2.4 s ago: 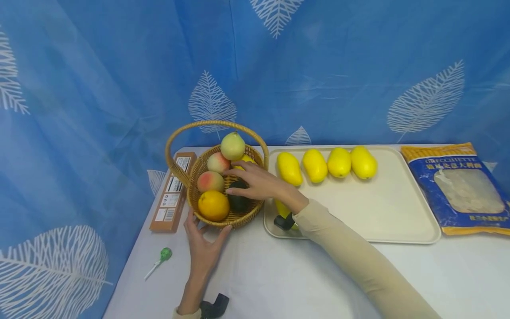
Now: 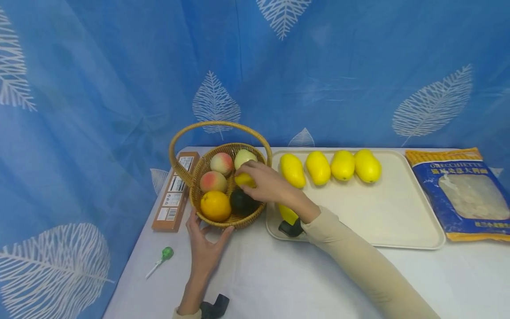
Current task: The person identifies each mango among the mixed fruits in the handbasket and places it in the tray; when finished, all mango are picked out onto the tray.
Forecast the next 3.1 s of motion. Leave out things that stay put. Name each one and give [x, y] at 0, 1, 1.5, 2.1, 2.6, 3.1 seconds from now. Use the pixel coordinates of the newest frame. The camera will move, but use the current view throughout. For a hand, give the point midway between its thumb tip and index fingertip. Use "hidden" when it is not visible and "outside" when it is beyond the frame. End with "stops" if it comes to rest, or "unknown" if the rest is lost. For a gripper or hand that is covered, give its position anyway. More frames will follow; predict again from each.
yellow mango: [246, 180] [254, 187] [253, 186] [252, 195] [251, 196] [295, 187]
right hand: [239, 182] [248, 201] [247, 191] [245, 205] [246, 210] [291, 204]

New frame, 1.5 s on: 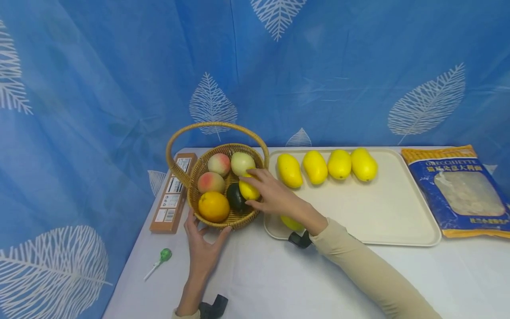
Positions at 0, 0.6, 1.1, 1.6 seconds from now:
yellow mango: [250, 186] [249, 195] [247, 195] [291, 186]
right hand: [244, 191] [242, 206] [243, 211] [288, 203]

